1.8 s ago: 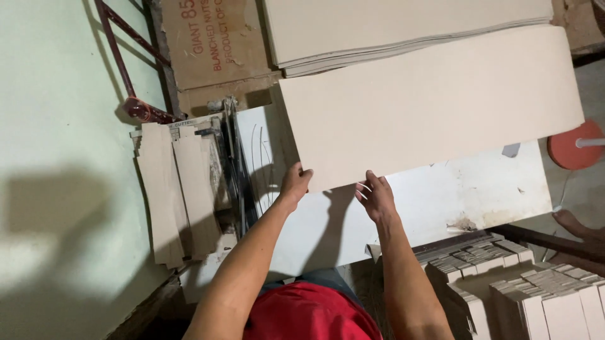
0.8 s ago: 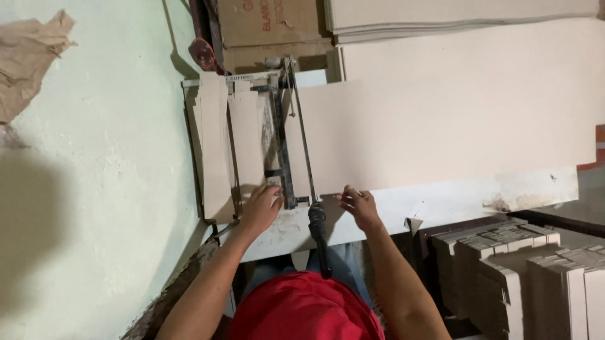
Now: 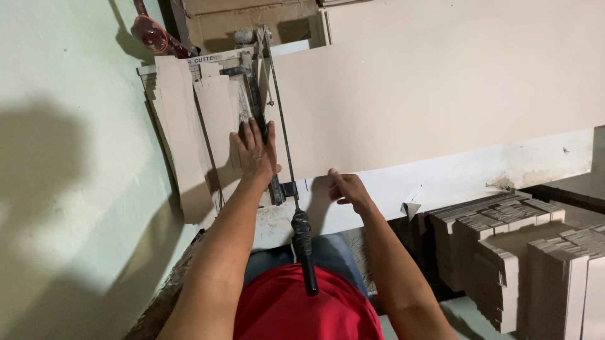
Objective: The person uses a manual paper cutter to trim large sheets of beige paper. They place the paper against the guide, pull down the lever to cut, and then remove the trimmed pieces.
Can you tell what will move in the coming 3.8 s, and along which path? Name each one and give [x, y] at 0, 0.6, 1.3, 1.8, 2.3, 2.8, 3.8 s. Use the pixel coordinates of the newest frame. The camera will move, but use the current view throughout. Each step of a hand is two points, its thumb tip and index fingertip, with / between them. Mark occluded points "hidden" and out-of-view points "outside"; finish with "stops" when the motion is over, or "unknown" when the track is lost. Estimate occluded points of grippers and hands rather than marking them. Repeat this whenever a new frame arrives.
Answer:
large beige paper sheet: [435, 96] [437, 97] [438, 102] [456, 101] [449, 104] [446, 103] [436, 102]
paper cutter blade lever with black handle: [295, 192] [294, 169] [292, 185] [295, 188] [295, 188] [295, 188] [295, 166]
narrow beige paper strip: hidden [275, 117] [276, 121] [265, 142] [248, 158] [228, 141] [227, 132]
left hand: [278, 167]/[270, 125] [279, 169]/[271, 125] [298, 155]/[274, 127] [267, 203]/[263, 211] [263, 222]/[266, 222] [249, 189]/[248, 185] [279, 168]/[271, 121]
right hand: [331, 170]/[328, 184] [296, 225]/[304, 199] [291, 239]/[308, 205] [368, 162]/[365, 170] [341, 174]/[336, 184] [338, 166]/[334, 177] [297, 222]/[305, 199]

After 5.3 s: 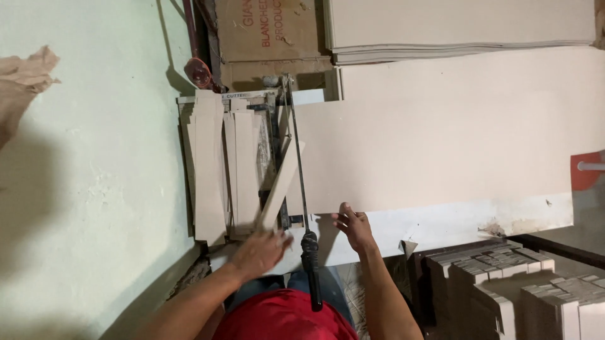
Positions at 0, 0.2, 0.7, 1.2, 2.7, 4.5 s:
narrow beige paper strip: [281, 186] [284, 180] [264, 176] [248, 162] hidden hidden
narrow beige paper strip: hidden hidden hidden hidden [265, 169] [246, 168]
left hand: [287, 249]/[286, 239] [286, 207]/[278, 183] [258, 193]/[259, 187] [283, 183]/[281, 156] [275, 233]/[273, 232] [284, 197]/[283, 199]
right hand: [344, 204]/[341, 211] [344, 203]/[341, 210] [343, 202]/[337, 210] [343, 198]/[336, 208] [369, 189]/[373, 202] [360, 202]/[366, 209]

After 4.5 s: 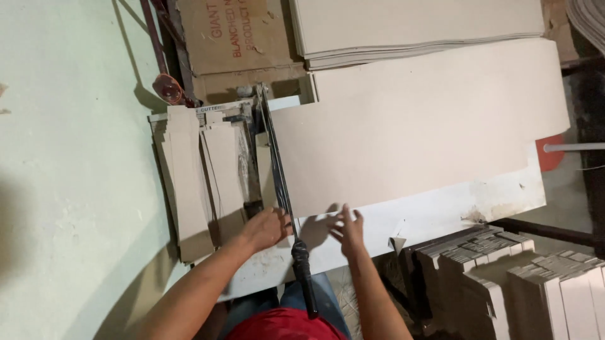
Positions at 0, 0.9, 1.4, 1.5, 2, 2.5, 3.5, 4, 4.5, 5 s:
large beige paper sheet: [402, 146] [391, 149] [397, 145] [395, 147] [397, 150] [402, 153] [386, 146] stops
paper cutter blade lever with black handle: [292, 219] [292, 219] [290, 202] [290, 203] [290, 212] [291, 219] [292, 217] [290, 202] [289, 203] [292, 216]
narrow beige paper strip: [267, 178] [224, 173] [224, 173] [224, 173] [224, 173] hidden hidden hidden hidden hidden
narrow beige paper strip: hidden hidden [271, 161] [271, 161] [269, 162] [234, 185] [226, 175] hidden hidden hidden
narrow beige paper strip: hidden hidden hidden hidden hidden hidden hidden [269, 157] [269, 157] [272, 174]
left hand: [269, 205]/[268, 207] [276, 210]/[268, 169] [275, 213]/[269, 168] [273, 212]/[269, 168] [274, 215]/[279, 175] [269, 241]/[262, 246] [276, 208]/[268, 163] [274, 207]/[270, 164] [273, 209]/[269, 165] [286, 198]/[291, 207]
right hand: [344, 202]/[351, 208] [319, 210]/[316, 227] [294, 261]/[301, 233] [294, 264]/[301, 234] [287, 270]/[308, 234] [359, 202]/[360, 211] [291, 257]/[303, 227] [296, 264]/[302, 235] [301, 263]/[302, 233] [322, 227]/[319, 219]

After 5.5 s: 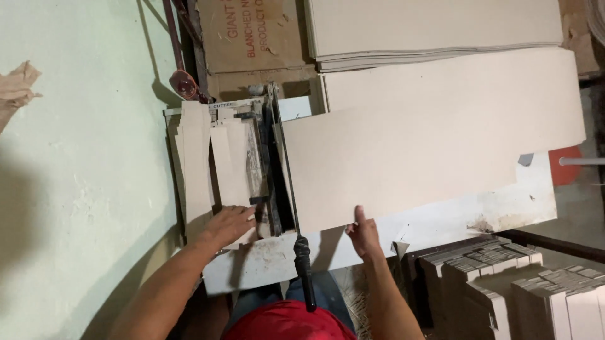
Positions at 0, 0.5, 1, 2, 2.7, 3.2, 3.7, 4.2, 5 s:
large beige paper sheet: [399, 161] [384, 155] [389, 150] [392, 167] [379, 154] [384, 155] [387, 154] [374, 155] [373, 154]
paper cutter blade lever with black handle: [296, 215] [296, 215] [295, 200] [297, 215] [297, 214] [296, 211] [297, 216] [297, 216] [295, 209]
narrow beige paper strip: hidden hidden [280, 159] [232, 178] [228, 173] hidden hidden hidden hidden
narrow beige paper strip: hidden hidden hidden hidden hidden [277, 160] [256, 176] [227, 171] [233, 169]
left hand: [242, 223]/[246, 221] [286, 204]/[274, 168] [280, 208]/[276, 166] [250, 222]/[256, 218] [284, 207]/[277, 163] [284, 207]/[285, 167] [272, 229]/[269, 234] [245, 185]/[234, 158] [283, 201]/[276, 160]
right hand: [357, 205]/[353, 213] [328, 209]/[327, 221] [294, 261]/[302, 232] [353, 210]/[352, 221] [293, 251]/[308, 223] [294, 262]/[310, 233] [356, 200]/[345, 211] [330, 207]/[329, 218] [294, 246]/[303, 225]

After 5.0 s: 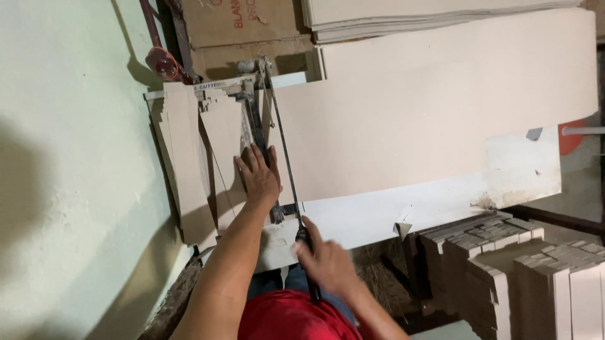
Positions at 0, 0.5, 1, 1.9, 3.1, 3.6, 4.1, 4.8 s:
large beige paper sheet: [376, 134] [384, 134] [382, 127] [369, 133] [380, 134] [424, 162] [423, 148] [422, 136]
narrow beige paper strip: hidden [272, 142] [263, 160] [227, 154] hidden hidden hidden hidden
narrow beige paper strip: hidden hidden hidden hidden [274, 148] [234, 164] [232, 161] [233, 156]
left hand: [281, 188]/[271, 144] [281, 186]/[274, 148] [273, 217]/[274, 220] [280, 190]/[271, 153] [295, 204]/[293, 198] [260, 223]/[259, 207] [250, 171]/[215, 144] [254, 197]/[234, 168]
right hand: [296, 240]/[304, 215] [295, 253]/[308, 221] [351, 181]/[356, 189] [312, 211]/[315, 213] [330, 222]/[328, 213] [459, 202]/[468, 206] unknown

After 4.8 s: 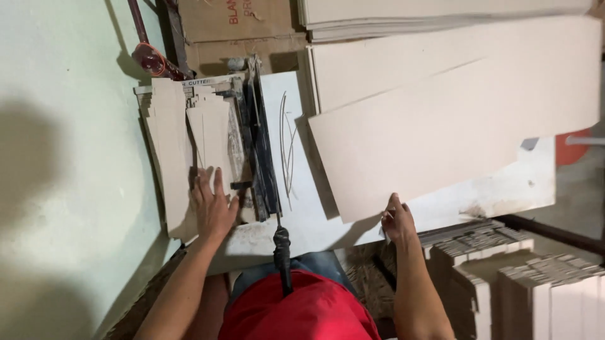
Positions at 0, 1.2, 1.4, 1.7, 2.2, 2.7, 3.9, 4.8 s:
large beige paper sheet: [411, 142] [344, 133] [346, 133] [354, 133] [353, 130] [344, 138] stops
paper cutter blade lever with black handle: [277, 201] [277, 201] [273, 193] [277, 195] [280, 198] [280, 198] [275, 188] [280, 200]
narrow beige paper strip: hidden hidden hidden [258, 142] [254, 155] [252, 178] [213, 163] hidden
narrow beige paper strip: hidden hidden hidden hidden hidden hidden [258, 141] [259, 154]
left hand: [236, 197]/[217, 168] [263, 188]/[255, 151] [264, 189]/[256, 149] [262, 191]/[258, 149] [255, 214]/[254, 218] [266, 235]/[264, 239] [257, 189]/[256, 144] [262, 186]/[262, 191]
right hand: [393, 192]/[401, 204] [293, 211]/[298, 209] [263, 257]/[283, 222] [276, 251]/[289, 221] [335, 183]/[342, 194] [316, 193]/[314, 203] [277, 247]/[286, 220] [316, 204]/[322, 203]

